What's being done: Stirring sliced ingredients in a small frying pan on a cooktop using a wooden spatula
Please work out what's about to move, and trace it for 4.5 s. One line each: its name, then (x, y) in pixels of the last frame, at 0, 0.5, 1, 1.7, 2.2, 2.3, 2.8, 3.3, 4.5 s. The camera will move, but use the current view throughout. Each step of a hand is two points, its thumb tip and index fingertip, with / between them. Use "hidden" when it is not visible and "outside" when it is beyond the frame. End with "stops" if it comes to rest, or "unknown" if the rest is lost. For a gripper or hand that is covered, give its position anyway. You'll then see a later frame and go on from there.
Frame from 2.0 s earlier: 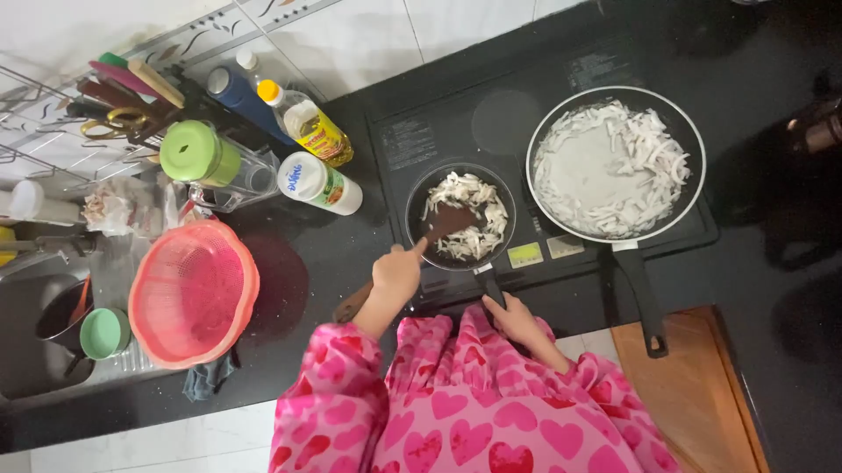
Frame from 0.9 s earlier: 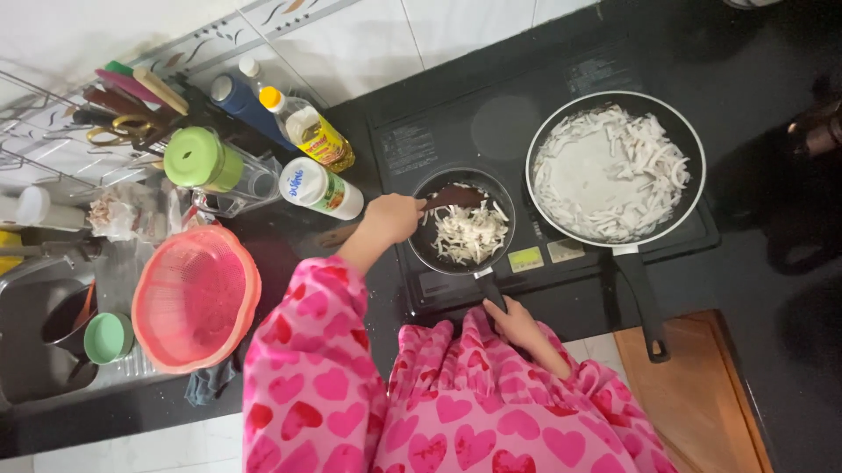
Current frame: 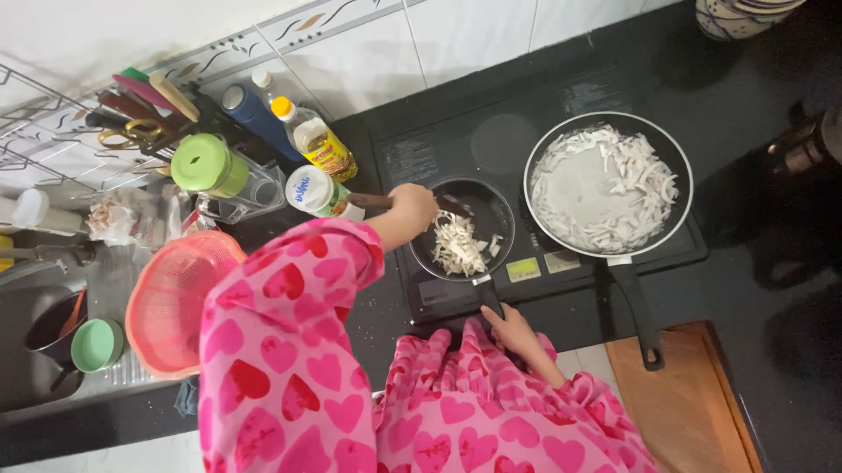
wooden spatula: (410, 205) (384, 245) (430, 286) (416, 268) (427, 281) (414, 286) (400, 266) (421, 258) (423, 206)
left hand: (419, 214)/(415, 215) (371, 239)/(370, 246) (425, 287)/(433, 285) (406, 285)/(409, 275) (421, 291)/(434, 273) (406, 295)/(422, 279) (398, 273)/(411, 258) (423, 258)/(436, 251) (404, 219)/(406, 218)
right hand: (483, 310)/(491, 312) (481, 304)/(497, 305) (494, 301)/(510, 303) (485, 306)/(498, 308) (486, 307)/(496, 313) (485, 307)/(493, 315) (486, 306)/(491, 316) (488, 306)/(492, 316) (489, 297)/(495, 303)

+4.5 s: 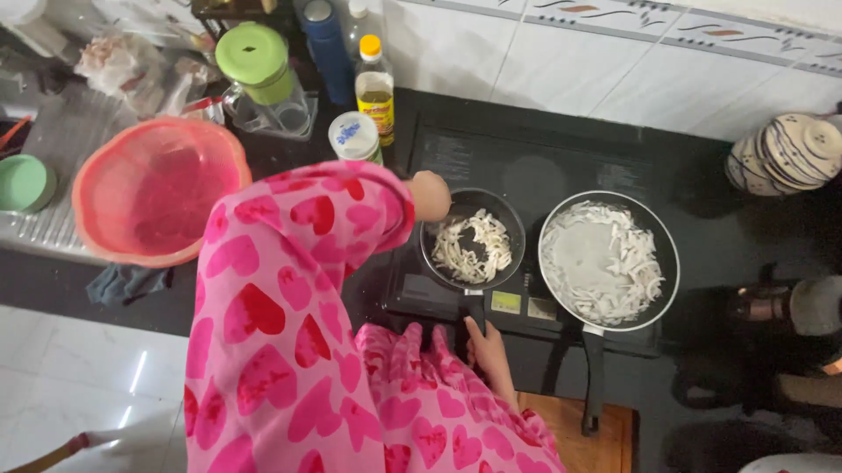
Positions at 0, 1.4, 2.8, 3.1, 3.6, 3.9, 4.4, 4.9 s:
wooden spatula: (445, 210) (418, 267) (433, 237) (414, 249) (425, 319) (411, 284) (419, 277) (416, 276)
left hand: (422, 213)/(423, 214) (402, 286)/(407, 270) (432, 233)/(436, 231) (410, 249)/(411, 245) (408, 343)/(421, 314) (415, 299)/(412, 280) (418, 271)/(416, 259) (409, 269)/(407, 256)
right hand: (469, 320)/(468, 327) (462, 330)/(471, 332) (457, 322)/(454, 329) (460, 319)/(456, 329) (460, 319)/(456, 328) (463, 321)/(457, 347) (468, 337)/(464, 337) (473, 334)/(466, 333)

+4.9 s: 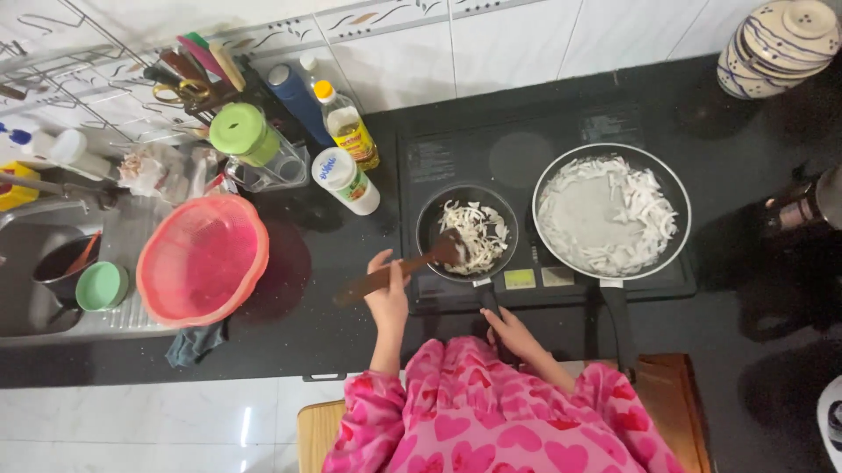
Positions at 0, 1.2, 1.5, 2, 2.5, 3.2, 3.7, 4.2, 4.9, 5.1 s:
wooden spatula: (403, 268) (430, 198) (430, 200) (432, 221) (438, 190) (465, 236) (402, 184) (393, 198) (410, 170) (381, 209)
left hand: (394, 263)/(391, 254) (433, 188)/(436, 180) (431, 184)/(430, 183) (438, 212)/(439, 211) (444, 191)/(439, 190) (477, 240)/(478, 244) (413, 188)/(415, 189) (406, 196)/(406, 193) (423, 172)/(420, 170) (388, 200)/(386, 199)
right hand: (486, 311)/(484, 313) (499, 305)/(495, 318) (500, 305)/(495, 317) (501, 306)/(495, 317) (500, 306)/(498, 314) (498, 305)/(508, 309) (499, 301)/(506, 306) (499, 302)/(503, 305) (503, 302)/(509, 305) (501, 300)/(511, 304)

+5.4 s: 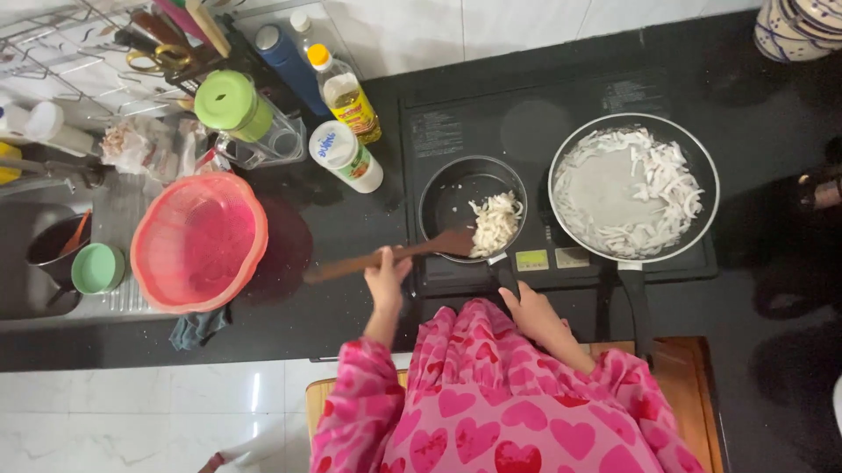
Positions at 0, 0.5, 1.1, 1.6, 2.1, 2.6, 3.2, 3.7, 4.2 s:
wooden spatula: (392, 255) (405, 258) (430, 219) (381, 217) (404, 211) (406, 215) (436, 181) (426, 182) (479, 190)
left hand: (389, 248)/(390, 249) (398, 254)/(400, 254) (443, 215)/(444, 210) (386, 210)/(387, 207) (411, 206)/(412, 204) (415, 213)/(416, 208) (447, 180)/(449, 176) (449, 179)/(440, 199) (505, 180)/(498, 189)

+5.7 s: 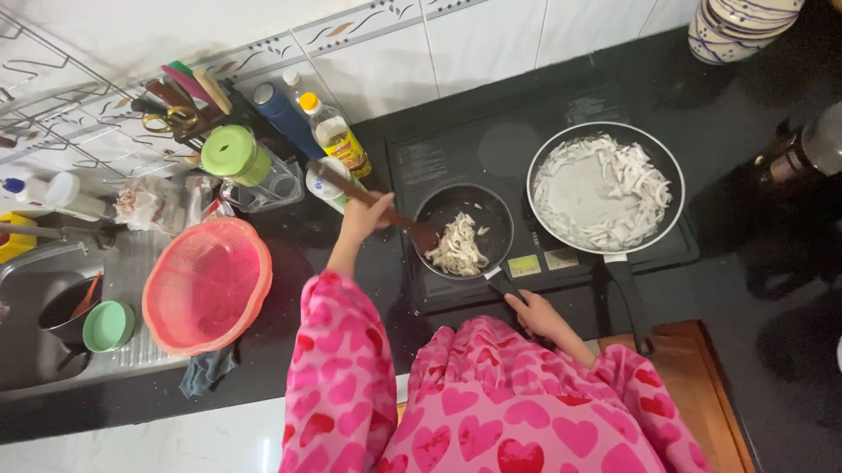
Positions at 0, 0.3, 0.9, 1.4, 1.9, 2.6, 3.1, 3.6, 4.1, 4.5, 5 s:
wooden spatula: (378, 206) (389, 262) (405, 243) (406, 237) (408, 220) (402, 204) (385, 227) (398, 232) (431, 190) (469, 206) (429, 195)
left hand: (397, 196)/(391, 202) (394, 249)/(397, 254) (410, 229)/(410, 223) (410, 227)/(411, 221) (414, 206)/(419, 201) (405, 192)/(407, 184) (387, 216)/(385, 206) (402, 221)/(401, 211) (441, 185)/(438, 177) (463, 219)/(488, 204) (454, 198)/(454, 197)
right hand: (507, 296)/(514, 298) (504, 295)/(514, 298) (507, 291)/(513, 299) (507, 291)/(514, 300) (504, 295)/(515, 300) (500, 286)/(517, 284) stops

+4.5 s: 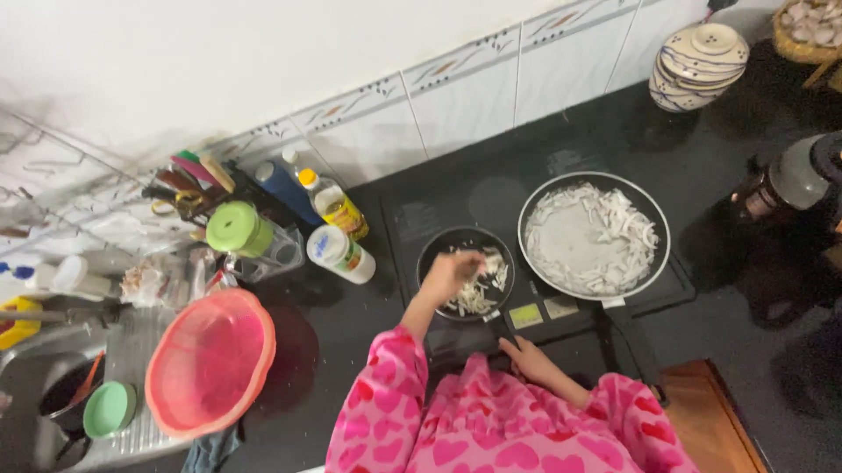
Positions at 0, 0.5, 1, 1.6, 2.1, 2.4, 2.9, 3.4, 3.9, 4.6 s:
wooden spatula: (466, 265) (427, 260) (437, 241) (404, 340) (409, 316) (419, 313) (412, 304) (408, 296) (398, 287) (388, 306)
left hand: (461, 278)/(484, 262) (451, 261)/(451, 259) (454, 239)/(446, 245) (408, 328)/(411, 325) (418, 299)/(418, 299) (422, 299)/(428, 300) (412, 292)/(419, 295) (414, 283)/(416, 284) (399, 277)/(406, 279) (384, 296)/(390, 299)

